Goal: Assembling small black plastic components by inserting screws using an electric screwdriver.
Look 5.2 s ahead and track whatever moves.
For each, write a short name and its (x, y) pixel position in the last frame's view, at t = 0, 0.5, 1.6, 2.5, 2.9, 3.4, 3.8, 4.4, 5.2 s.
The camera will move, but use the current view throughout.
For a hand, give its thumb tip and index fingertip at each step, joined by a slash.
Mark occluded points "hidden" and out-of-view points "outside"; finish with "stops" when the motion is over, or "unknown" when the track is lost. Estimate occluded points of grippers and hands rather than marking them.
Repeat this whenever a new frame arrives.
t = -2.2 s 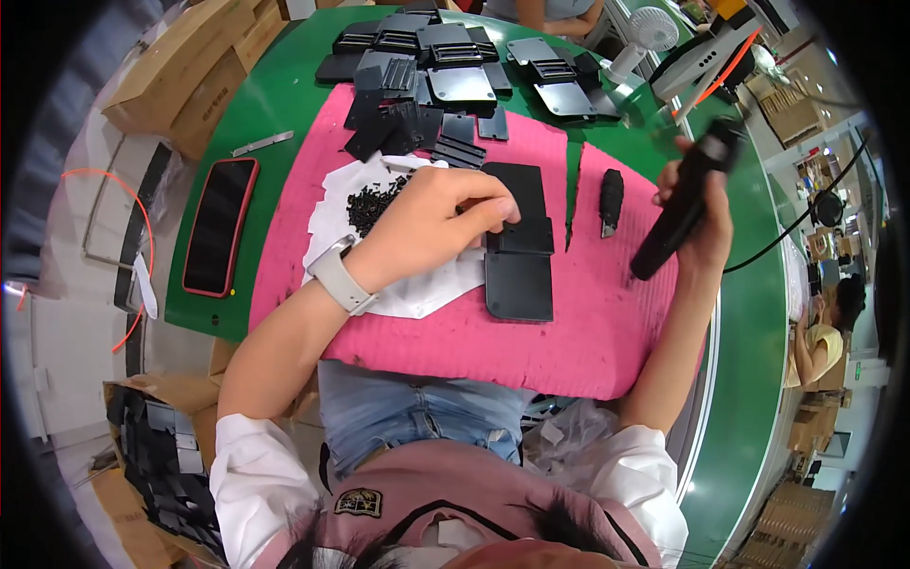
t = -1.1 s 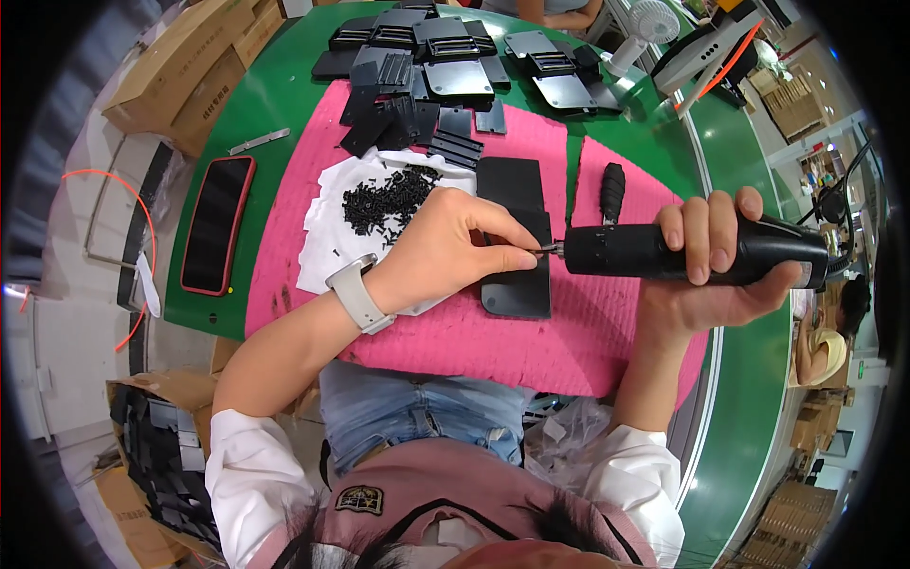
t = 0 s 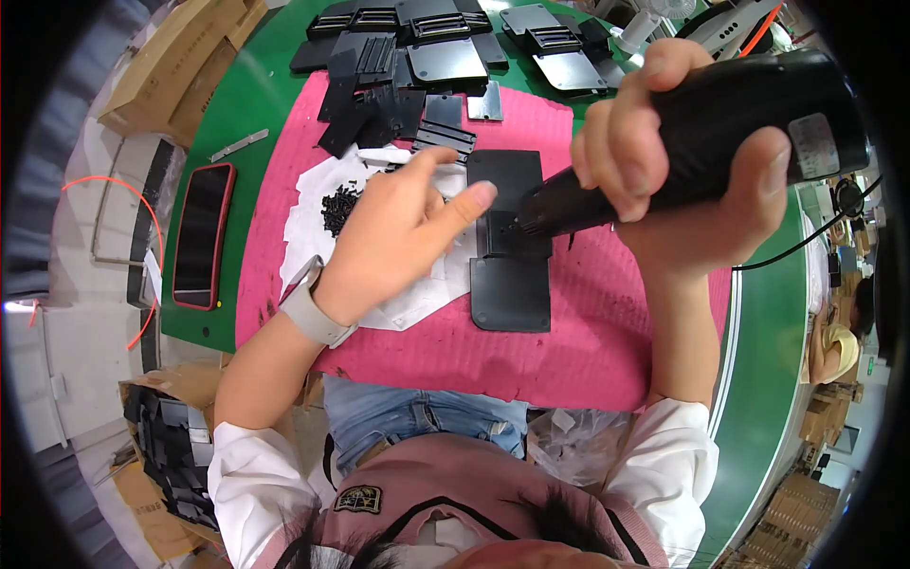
black electric screwdriver: (682, 149) (630, 144) (643, 169) (692, 143) (705, 176) (695, 227) (687, 234) (718, 212) (700, 204)
small black screw: hidden hidden hidden hidden hidden (514, 249) (487, 261) (551, 260) hidden
left hand: (485, 199)/(449, 172) (494, 236)/(477, 207) (492, 237)/(473, 220) (389, 176)/(386, 175) (423, 178)/(430, 174) (492, 263)/(502, 256) (494, 267)/(498, 252) (511, 285)/(518, 214) (507, 275)/(519, 238)
right hand: (827, 188)/(668, 54) (727, 222)/(566, 98) (606, 197)/(542, 119) (805, 137)/(697, 49) (848, 182)/(733, 68) (882, 275)/(815, 137) (874, 284)/(797, 137) (824, 240)/(720, 129) (734, 253)/(657, 174)

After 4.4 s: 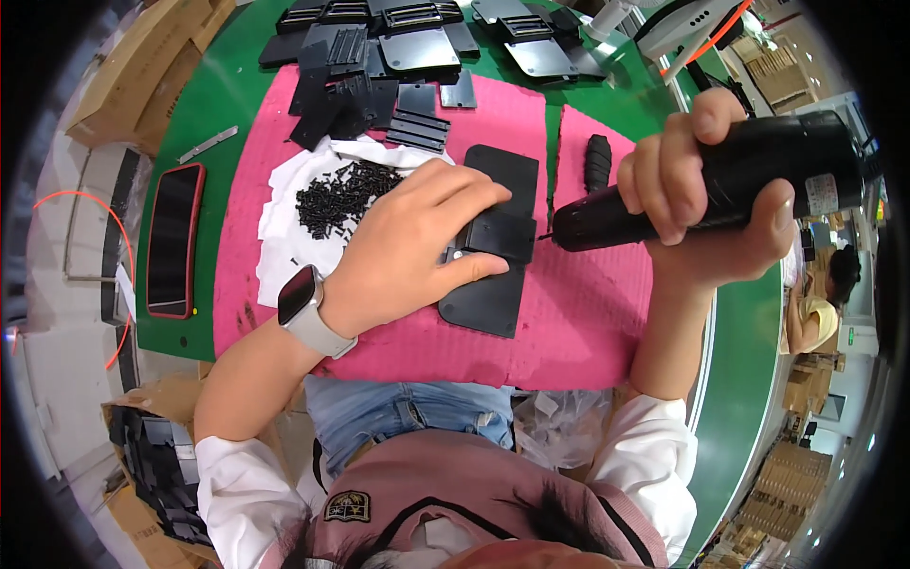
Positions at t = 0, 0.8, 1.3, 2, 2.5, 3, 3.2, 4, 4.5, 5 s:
black electric screwdriver: (704, 182) (686, 176) (698, 213) hidden hidden (673, 194) stops
black hinged plastic stand: (491, 240) (493, 242) (491, 249) (148, 466) hidden hidden hidden hidden hidden hidden
black hinged plastic stand: (525, 31) (525, 31) (525, 31) (525, 31) (525, 31) (525, 31) (522, 34) (326, 95) (363, 98) (413, 176)
small black hinge cover plate: hidden hidden hidden hidden hidden hidden hidden (396, 123) (482, 67) (426, 170)
left hand: (494, 269)/(498, 198) (489, 259)/(499, 223) (506, 268)/(514, 221) (147, 463)/(141, 462) (187, 498)/(185, 495) (101, 347)/(91, 338) (162, 173)/(155, 155) (308, 76)/(326, 71) (352, 74)/(366, 66) (424, 144)/(437, 132)
right hand: (803, 206)/(700, 108) (722, 219)/(642, 150) (743, 160)/(703, 110) (572, 102)/(567, 106) (611, 94)/(617, 88) (565, 94)/(588, 45) (521, 71)/(544, 23) (423, 146)/(399, 104) (487, 83)/(499, 71) (435, 196)/(435, 154)

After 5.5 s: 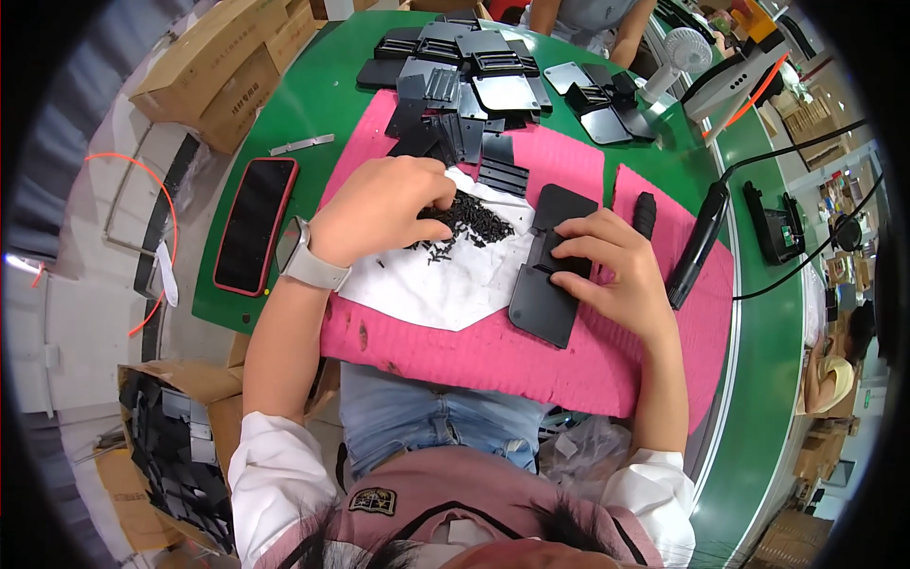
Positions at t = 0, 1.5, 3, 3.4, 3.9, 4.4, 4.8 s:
black electric screwdriver: (698, 245) (706, 210) (668, 173) (675, 170) (710, 201) (706, 205) (701, 216)
left hand: (441, 231)/(431, 211) (522, 242)/(530, 234) (532, 266)/(517, 271) (532, 270)/(517, 271) (531, 242)/(528, 237) (533, 228)/(542, 222) (531, 244)/(541, 233)
right hand: (567, 276)/(572, 252) (825, 256)/(777, 161) (653, 205)/(626, 160) (626, 204)/(611, 171) (796, 219)/(733, 147) (804, 202)/(758, 145) (802, 208)/(759, 158)

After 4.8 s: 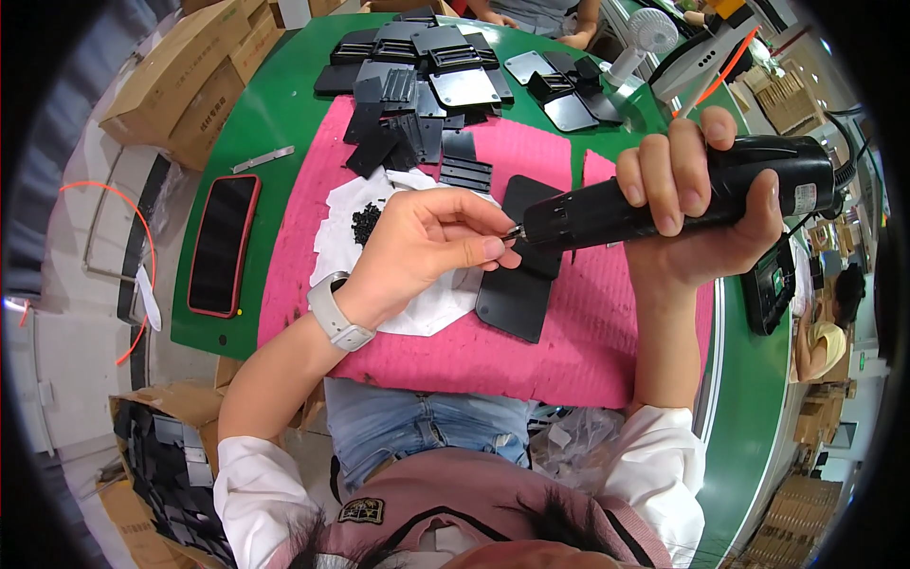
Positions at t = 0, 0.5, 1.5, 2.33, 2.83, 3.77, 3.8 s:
black electric screwdriver: (671, 196) (697, 210) (707, 193) (686, 209) (682, 210) (673, 211) (673, 211)
black hinged plastic stand: (522, 259) (527, 256) (524, 257) (541, 258) (153, 441) (134, 448) (130, 433)
small black screw: (506, 238) (574, 251) hidden hidden hidden hidden hidden
left hand: (495, 240)/(505, 226) (517, 287)/(531, 225) (505, 277)/(522, 248) (546, 285)/(546, 230) (163, 426)/(148, 431) (142, 448)/(136, 452) (134, 429)/(127, 431)
right hand: (782, 180)/(731, 129) (744, 196)/(704, 157) (642, 173)/(624, 163) (675, 149)/(680, 157) (633, 130)/(635, 132) (675, 157)/(678, 152) (682, 160)/(685, 151)

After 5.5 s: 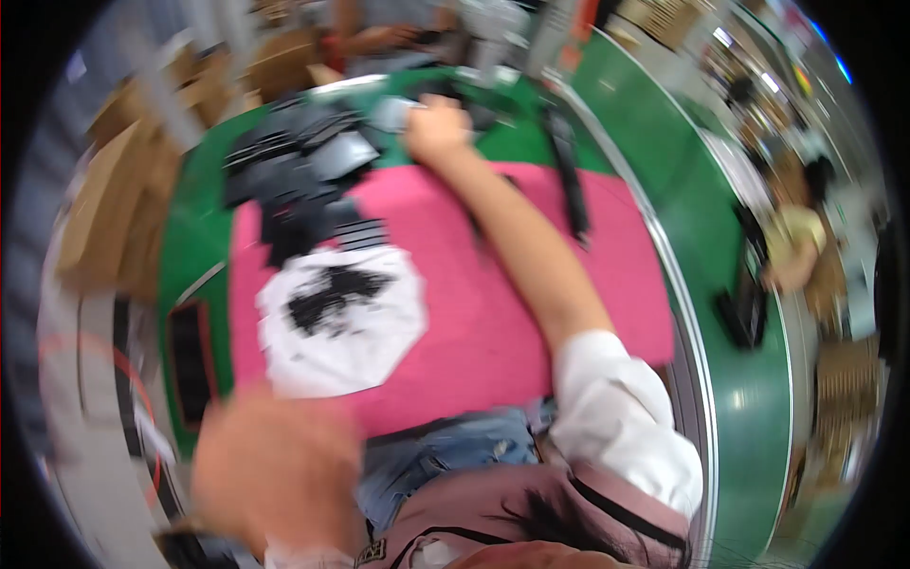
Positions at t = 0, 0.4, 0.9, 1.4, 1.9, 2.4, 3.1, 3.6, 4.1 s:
black hinged plastic stand: (415, 117) (426, 121) (400, 121) (410, 122) (420, 122) (411, 118) (439, 108) (271, 202) (272, 223)
left hand: (393, 331)/(395, 311) (498, 414)/(511, 405) (436, 494)/(468, 489) (364, 542)/(401, 554) (299, 565)/outside outside (192, 333)/(214, 306) (266, 192)/(273, 181) (259, 207)/(270, 192)

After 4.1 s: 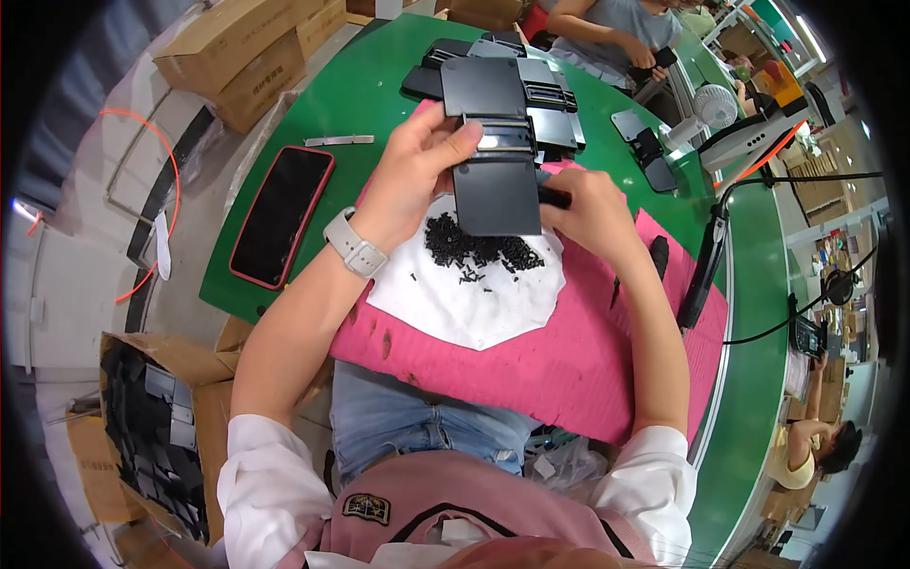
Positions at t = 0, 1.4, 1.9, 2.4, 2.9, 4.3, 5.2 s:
black electric screwdriver: (704, 270) (704, 270) (704, 270) (702, 262) (741, 250) (724, 242) (705, 231)
black hinged plastic stand: (491, 145) (526, 221) (575, 285) (583, 287) (583, 287) (578, 284) (568, 287)
small black hinge cover plate: (555, 196) (542, 215) (582, 277) (592, 281) (592, 281) (587, 282) (575, 281)
left hand: (477, 119)/(483, 111) (530, 176)/(531, 189) (492, 250)/(497, 234) (512, 229)/(506, 223) (565, 265)/(563, 287) (556, 276)/(562, 273) (548, 259)/(548, 257)
right hand: (545, 202)/(551, 184) (539, 229)/(551, 197) (600, 286)/(608, 258) (686, 243)/(708, 255) (827, 230)/(794, 167) (726, 185)/(691, 167) (682, 209)/(668, 214)

